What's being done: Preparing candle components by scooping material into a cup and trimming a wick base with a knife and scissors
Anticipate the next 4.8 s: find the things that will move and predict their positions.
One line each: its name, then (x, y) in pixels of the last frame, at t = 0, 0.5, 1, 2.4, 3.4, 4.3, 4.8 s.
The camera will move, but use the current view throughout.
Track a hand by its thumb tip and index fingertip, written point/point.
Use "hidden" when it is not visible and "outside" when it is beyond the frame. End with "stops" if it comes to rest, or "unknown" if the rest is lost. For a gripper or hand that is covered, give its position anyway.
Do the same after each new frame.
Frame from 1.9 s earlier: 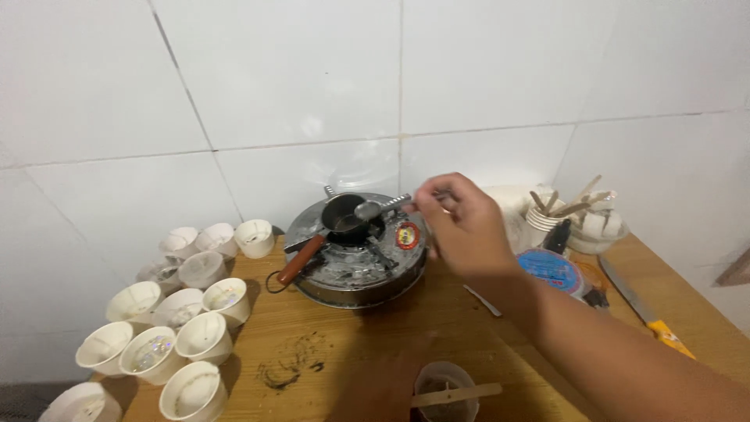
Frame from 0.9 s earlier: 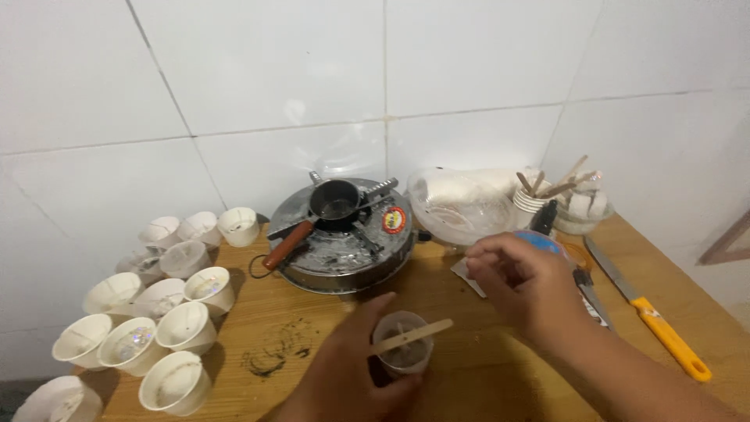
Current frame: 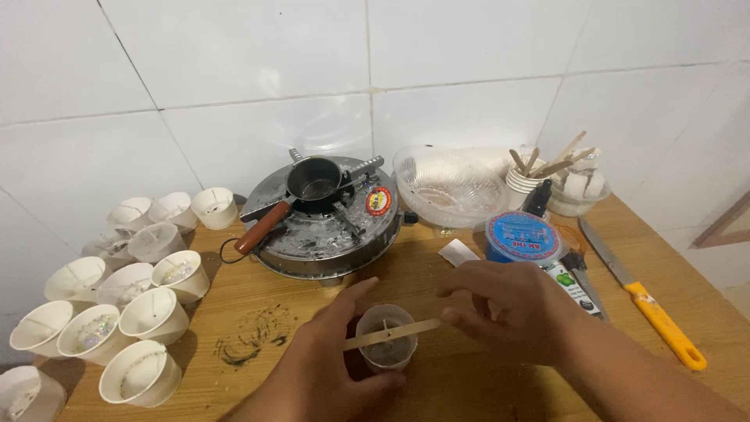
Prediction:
translucent plastic candle cup: (387, 338) (404, 357) (414, 368) (414, 350) (406, 363) stops
wooden wick-holder stick: (391, 334) (403, 357) (415, 363) (426, 385) (410, 367) stops
left hand: (399, 382)/(377, 276) (409, 405)/(401, 292) outside/(416, 307) (410, 398)/(413, 318) outside/(395, 297) outside/(373, 279) (410, 416)/(368, 275)
right hand: (446, 314)/(440, 296) (444, 359)/(435, 329) (461, 364)/(441, 349) (459, 408)/(472, 391) (542, 218)/(562, 254) (607, 262)/(623, 271) (618, 296)/(661, 305)

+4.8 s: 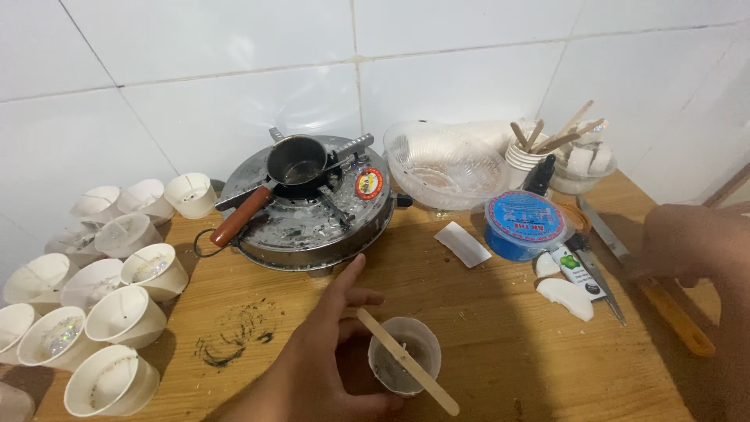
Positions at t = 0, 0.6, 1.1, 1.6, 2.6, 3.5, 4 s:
translucent plastic candle cup: (404, 356) (405, 358) (402, 356) (403, 352) (403, 351) (421, 368) (427, 374)
wooden wick-holder stick: (408, 361) (408, 364) (405, 362) (405, 359) (403, 358) (415, 368) (420, 375)
yellow-handled knife: (641, 273) (665, 260) (662, 192) (602, 249) (551, 244) (496, 308) (490, 319)
left hand: (406, 406)/(359, 258) (409, 412)/(363, 263) (407, 412)/(361, 263) (407, 393)/(366, 263) (406, 401)/(375, 272) (413, 414)/(402, 290) outside/(410, 298)
right hand: (621, 271)/(666, 279) (632, 249)/(663, 247) (651, 199)/(677, 224) (612, 256)/(575, 226) (576, 218)/(572, 215) (516, 324)/(500, 283) (509, 330)/(496, 294)

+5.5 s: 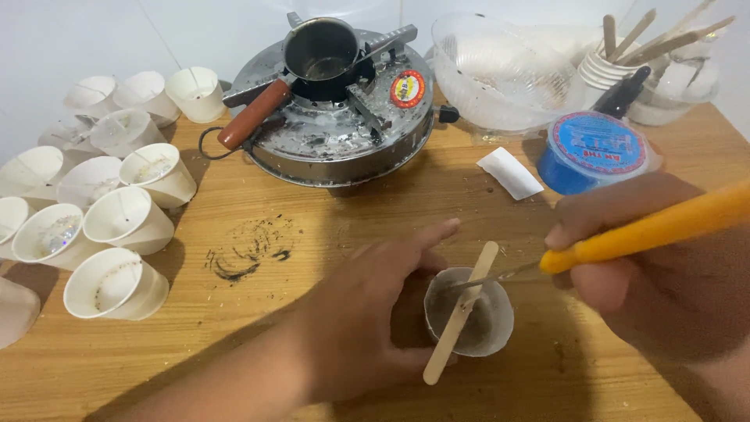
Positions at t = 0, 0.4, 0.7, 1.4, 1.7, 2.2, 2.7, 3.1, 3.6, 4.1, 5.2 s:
translucent plastic candle cup: (469, 312) (469, 312) (468, 312) (469, 310) (469, 310) (460, 303) (428, 281) (329, 184) (88, 55) (81, 55) (185, 121)
wooden wick-holder stick: (461, 313) (461, 313) (461, 313) (462, 311) (461, 311) (453, 303) (420, 280) (327, 190) (92, 57) (100, 46) (180, 113)
yellow-handled knife: (568, 258) (584, 254) (585, 254) (594, 245) (597, 247) (686, 128) (691, 102) (618, 135) (506, 202) (385, 273) (393, 290)
left hand: (447, 363)/(454, 226) (448, 366)/(454, 224) (447, 364)/(455, 225) (452, 361)/(453, 222) (452, 360)/(453, 222) (452, 357)/(449, 216) (438, 341)/(404, 189) (344, 264)/(263, 42) (90, 91)/outside (107, 97)/outside (197, 142)/(132, 66)
right hand: (594, 267)/(563, 232) (618, 272)/(581, 233) (620, 273)/(580, 228) (636, 274)/(588, 222) (643, 271)/(593, 228) (731, 76)/(698, 109) outside/(685, 87) (632, 128)/(607, 133) unknown

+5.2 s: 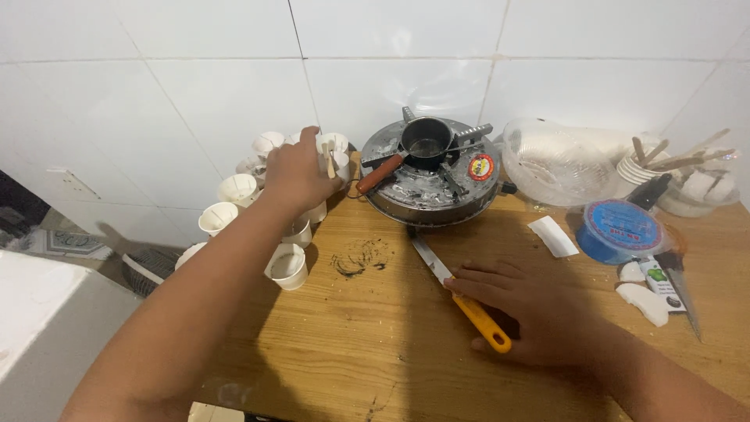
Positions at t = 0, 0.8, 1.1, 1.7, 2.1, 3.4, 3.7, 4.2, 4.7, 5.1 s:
yellow-handled knife: (459, 294) (462, 296) (466, 300) (496, 253) (499, 257) (521, 276) (527, 270) (535, 269) stops
clear ribbed plastic bowl: (559, 165) (559, 165) (559, 165) (559, 165) (559, 165) (559, 165) (559, 165) (559, 165) (572, 155) (568, 127)
left hand: (343, 182)/(316, 134) (327, 178)/(303, 123) (374, 229)/(380, 195) (517, 317)/(513, 300) (512, 303)/(515, 296) (486, 286)/(491, 265) (483, 278)/(486, 265) (486, 283)/(490, 271) (493, 283)/(499, 274) (459, 282)/(457, 246)
right hand: (472, 348)/(447, 285) (476, 355)/(448, 285) (477, 361)/(451, 287) (510, 290)/(490, 256) (513, 289)/(501, 266) (537, 303)/(544, 298) (546, 289)/(552, 273) (668, 197)/(671, 187) (577, 222)/(568, 199) (585, 231)/(576, 211)

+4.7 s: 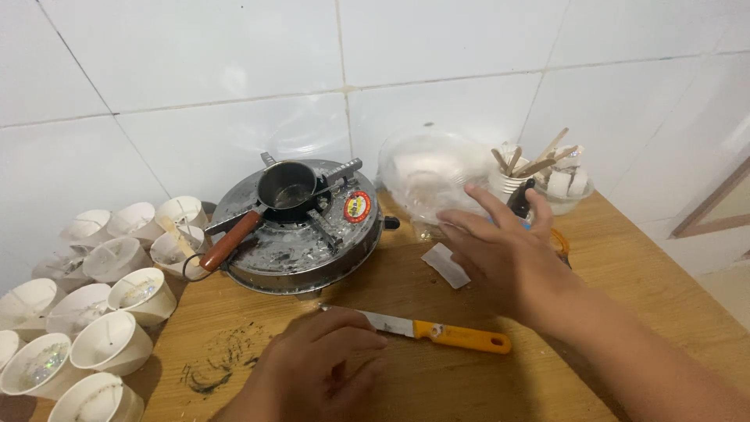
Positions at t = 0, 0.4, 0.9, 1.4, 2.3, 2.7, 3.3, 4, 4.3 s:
yellow-handled knife: (420, 329) (420, 329) (420, 329) (419, 329) (604, 237) (616, 244) (575, 262) hidden hidden
clear ribbed plastic bowl: (437, 182) (419, 155) (364, 363) (393, 371) stops
left hand: (380, 358)/(384, 344) (323, 385)/(314, 331) outside/(303, 332) (318, 321)/(327, 299) (299, 347)/(334, 315) (319, 341)/(337, 315) (327, 323)/(342, 316) stops
right hand: (459, 251)/(444, 229) (465, 264)/(449, 245) (457, 413)/outside (452, 332)/(467, 326) (616, 280)/(594, 268) (611, 270)/(634, 261) (575, 275)/(593, 260) (535, 311)/(512, 299) (547, 300)/(532, 302)

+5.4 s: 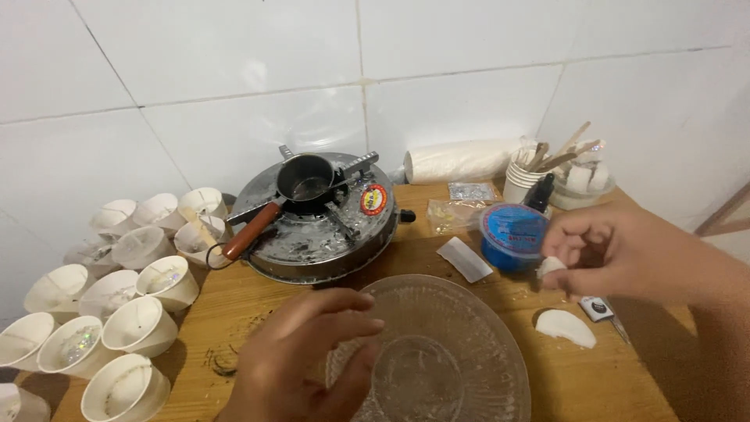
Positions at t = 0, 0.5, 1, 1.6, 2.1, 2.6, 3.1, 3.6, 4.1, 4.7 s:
yellow-handled knife: hidden (595, 251) (643, 278) (631, 280) (644, 291) (642, 290) stops
small white wax piece: (550, 270) (418, 381) (354, 321) (360, 328) (361, 324) (362, 324) (365, 327) (365, 326) (361, 317) (350, 305)
orange-handled scissors: (598, 293) (598, 293) (598, 293) (598, 293) (598, 293) (598, 293) (590, 256) (652, 249) hidden (467, 236)
left hand: (377, 342)/(381, 323) (411, 393)/(425, 345) (356, 312)/(367, 312) (361, 319)/(369, 317) (357, 319)/(367, 314) (362, 319)/(369, 314) (364, 322)/(369, 315) (368, 323)/(370, 316) (364, 319)/(361, 309) (355, 306)/(350, 299)
right hand: (543, 288)/(549, 284) (430, 380)/(431, 363) (567, 244)/(593, 249) (626, 282)/(663, 283) (615, 282)/(661, 292) (564, 237)/(607, 252) (543, 242)/(579, 244) (612, 209)/(611, 211) (582, 195)/(592, 222) (562, 261)/(547, 269)

